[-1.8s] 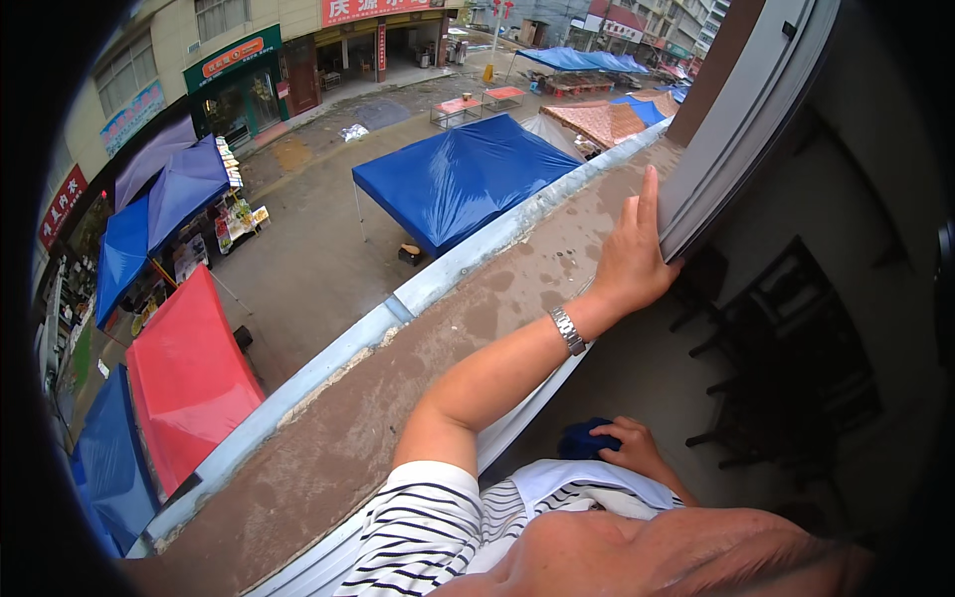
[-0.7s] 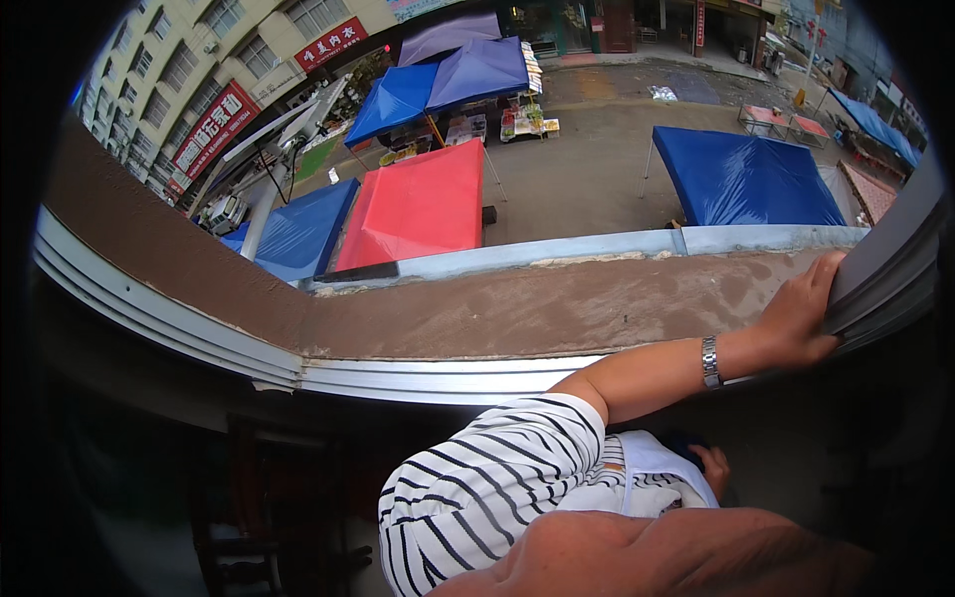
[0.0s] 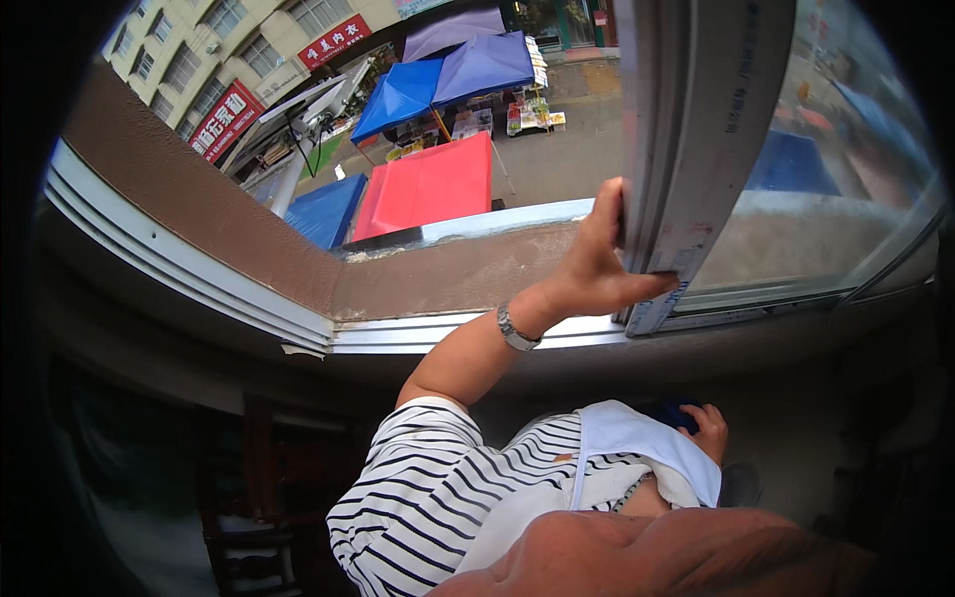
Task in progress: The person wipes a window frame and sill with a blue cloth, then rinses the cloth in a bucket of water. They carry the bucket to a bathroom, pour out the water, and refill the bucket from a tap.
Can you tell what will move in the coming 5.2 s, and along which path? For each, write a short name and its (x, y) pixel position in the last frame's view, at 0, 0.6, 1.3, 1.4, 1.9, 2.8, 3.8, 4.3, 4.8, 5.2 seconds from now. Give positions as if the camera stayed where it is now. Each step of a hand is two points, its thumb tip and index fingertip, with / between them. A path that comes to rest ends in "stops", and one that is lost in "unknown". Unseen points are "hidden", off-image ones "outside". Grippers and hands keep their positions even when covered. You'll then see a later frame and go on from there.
blue cloth: (671, 413) (638, 423) (689, 399) (687, 381) (572, 338) (843, 323) (824, 336) (855, 331) (821, 333) (693, 382)
sliding glass window sash with latch: (806, 164) (600, 170) (585, 192) (582, 199) (617, 180) (722, 124) (609, 179) (703, 144) (685, 148) (832, 122)
left hand: (669, 285)/(647, 191) (418, 295)/(369, 225) (417, 280)/(314, 270) (423, 277)/(316, 275) (391, 274)/(315, 273) (354, 260)/(313, 254) (388, 282)/(328, 256) (343, 290)/(277, 334) (369, 265)/(302, 282) (531, 282)/(460, 271)
right hand: (686, 428)/(687, 410) (653, 428)/(649, 413) (704, 395)/(706, 376) (705, 384)/(710, 363) (495, 368)/(491, 357) (859, 319)/(872, 309) (858, 307)/(876, 292) (881, 300)/(893, 282) (838, 318)/(858, 280) (695, 383)/(698, 309)

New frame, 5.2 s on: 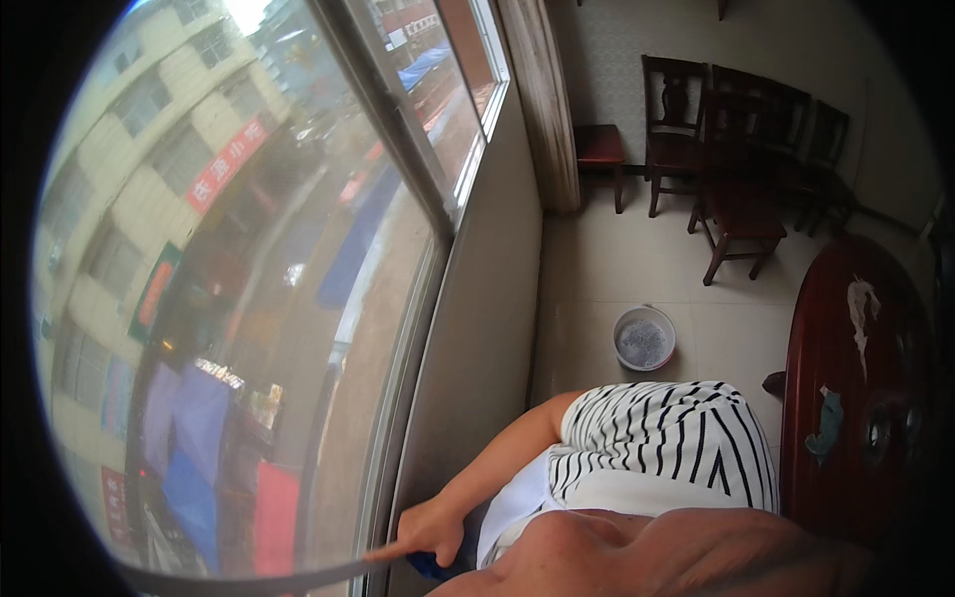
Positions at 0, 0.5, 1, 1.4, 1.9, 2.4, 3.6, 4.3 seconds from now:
blue cloth: (439, 561) (509, 319) (572, 228) (563, 199) (527, 185) (506, 143) (411, 172) (424, 221)
sliding glass window sash with latch: (239, 313) (373, 125) stops
thin-framed sliding window screen: (425, 90) (425, 90) (393, 58) (397, 108) (394, 107) (346, 148) stops
left hand: outside (369, 559)/(335, 570) (490, 160)/(494, 146) (479, 146)/(477, 141) (475, 169)/(466, 166) (453, 207)/(451, 210) (439, 169)/(432, 175) (472, 235)/(469, 241)
right hand: (444, 555)/(369, 547) (491, 306)/(475, 289) (565, 209)/(562, 201) (558, 186)/(557, 178) (524, 174)/(521, 167) (506, 137)/(494, 129) (393, 169)/(364, 186) (443, 233)/(425, 243)

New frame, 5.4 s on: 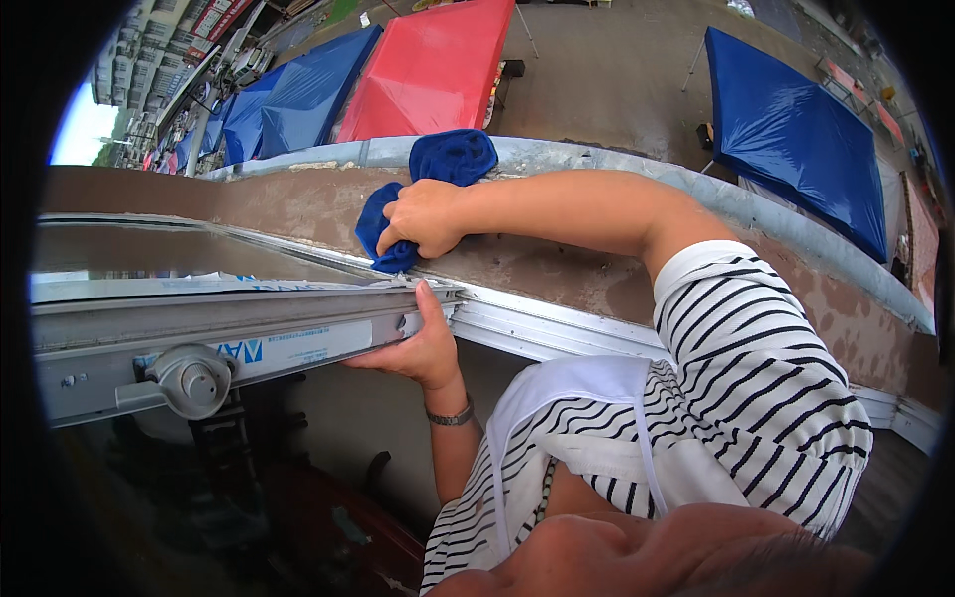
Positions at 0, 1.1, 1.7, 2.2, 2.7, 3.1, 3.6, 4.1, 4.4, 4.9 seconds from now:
blue cloth: (422, 194) (503, 188) (914, 289) (689, 319) (945, 289) (842, 287) hidden (895, 399) (867, 370) (853, 324)
left hand: (420, 283)/(320, 341) (413, 268)/(317, 338) (411, 249)/(316, 315) (395, 251)/(307, 313) (379, 251)/(307, 303) (376, 254)/(308, 332) (396, 245)/(315, 316) (384, 259)/(310, 322) (383, 255)/(310, 325) (381, 265)/(306, 332)
right hand: (425, 249)/(390, 256) (572, 192)/(528, 204) (920, 266)/(911, 228) (715, 338)/(693, 331) (941, 291)/(941, 272) (859, 308)/(850, 298) unknown

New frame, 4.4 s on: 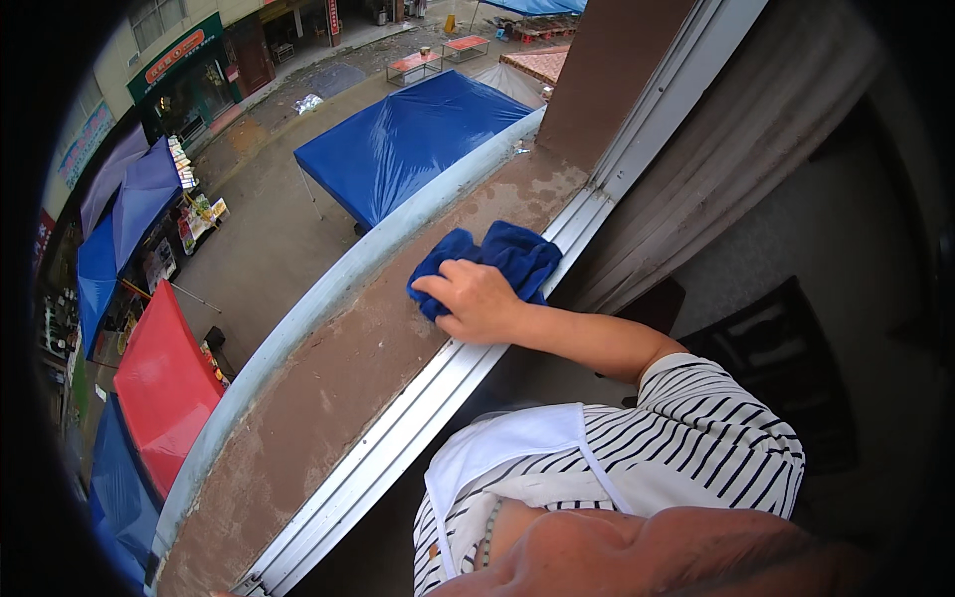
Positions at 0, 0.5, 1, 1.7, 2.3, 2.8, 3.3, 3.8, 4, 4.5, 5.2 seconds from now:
blue cloth: (492, 264) (442, 265) (480, 110) (296, 456) (249, 497) (367, 459) (257, 517) (257, 510) (260, 515) (320, 492) (298, 452)
left hand: (209, 594)/outside outside outside (219, 584)/outside (217, 584)/outside (219, 592)/outside outside outside outside outside (409, 542)/(405, 543)
right hand: (448, 314)/(425, 287) (484, 264)/(457, 253) (493, 111)/(472, 100) (341, 495)/(308, 515) (284, 550)/(285, 552) (339, 487)/(327, 481) (264, 573)/(258, 572) (270, 560)/(267, 561) (275, 559)/(272, 557) (275, 518)/(271, 516) (323, 496)/(316, 488)

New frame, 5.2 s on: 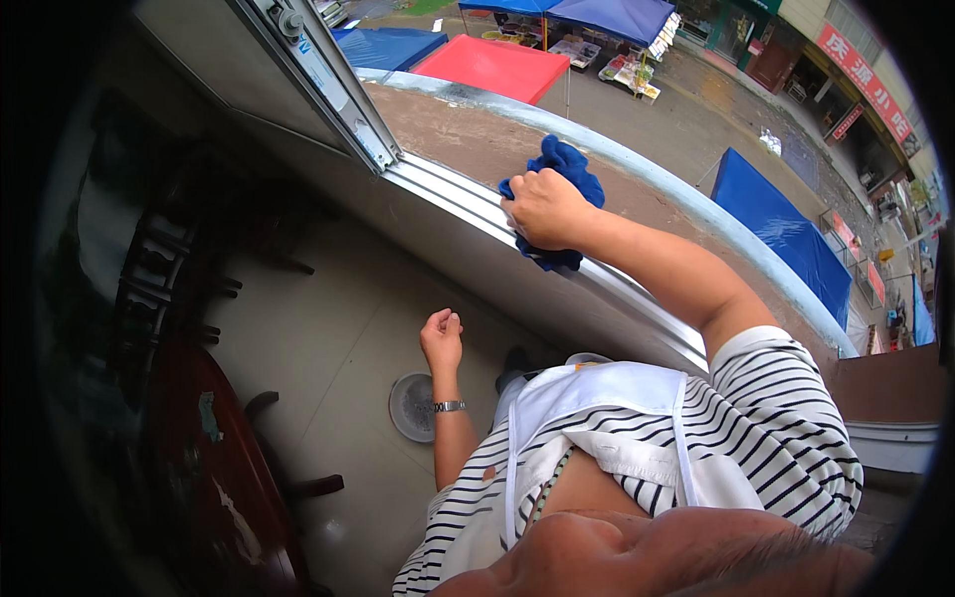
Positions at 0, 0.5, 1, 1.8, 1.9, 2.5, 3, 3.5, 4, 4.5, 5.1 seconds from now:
blue cloth: (561, 194) (745, 350) (474, 181) (624, 268) (689, 324) (510, 406) (356, 501) (354, 498) (370, 444) (410, 406) (434, 406)
left hand: (455, 314)/(451, 310) (512, 357)/(502, 347) (456, 385)/(449, 376) (469, 378)/(465, 371) (486, 391)/(483, 386) (486, 423)/(498, 376) (355, 551)/(358, 542) (364, 539)/(369, 537) (358, 467)/(364, 467) (414, 461)/(416, 460) (430, 440)/(432, 441)
right hand: (522, 219)/(526, 214) (724, 322)/(714, 311) (425, 163)/(432, 137) (599, 270)/(612, 261) (671, 328)/(675, 315) (501, 466)/(494, 452) (299, 494)/(300, 495) (317, 481)/(318, 480) (363, 420)/(360, 418) (444, 419)/(440, 401) (455, 412)/(452, 403)

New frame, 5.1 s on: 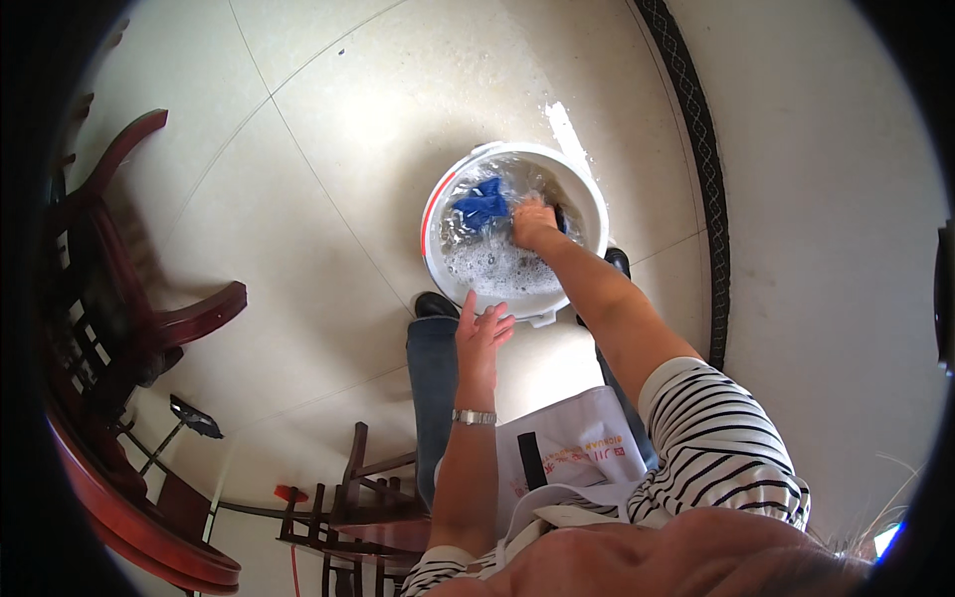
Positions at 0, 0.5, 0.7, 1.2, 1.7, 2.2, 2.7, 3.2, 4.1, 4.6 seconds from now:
blue cloth: (485, 206) (522, 277) (535, 277) (528, 262) (530, 279) (531, 297) (618, 546) (708, 534) (613, 536) (590, 379)
left hand: (491, 308)/(475, 295) (504, 241)/(533, 240) (504, 264)/(508, 249) (552, 301)/(542, 289) (513, 324)/(483, 281) (490, 301)/(521, 300) (564, 375)/(590, 372) (612, 486)/(653, 480) (641, 579)/(630, 508) (606, 446)/(564, 398)
right hand: (518, 234)/(514, 211) (530, 353)/(513, 320) (531, 297)/(536, 264) (543, 258)/(537, 242) (495, 274)/(491, 246) (533, 376)/(526, 332) outside unknown

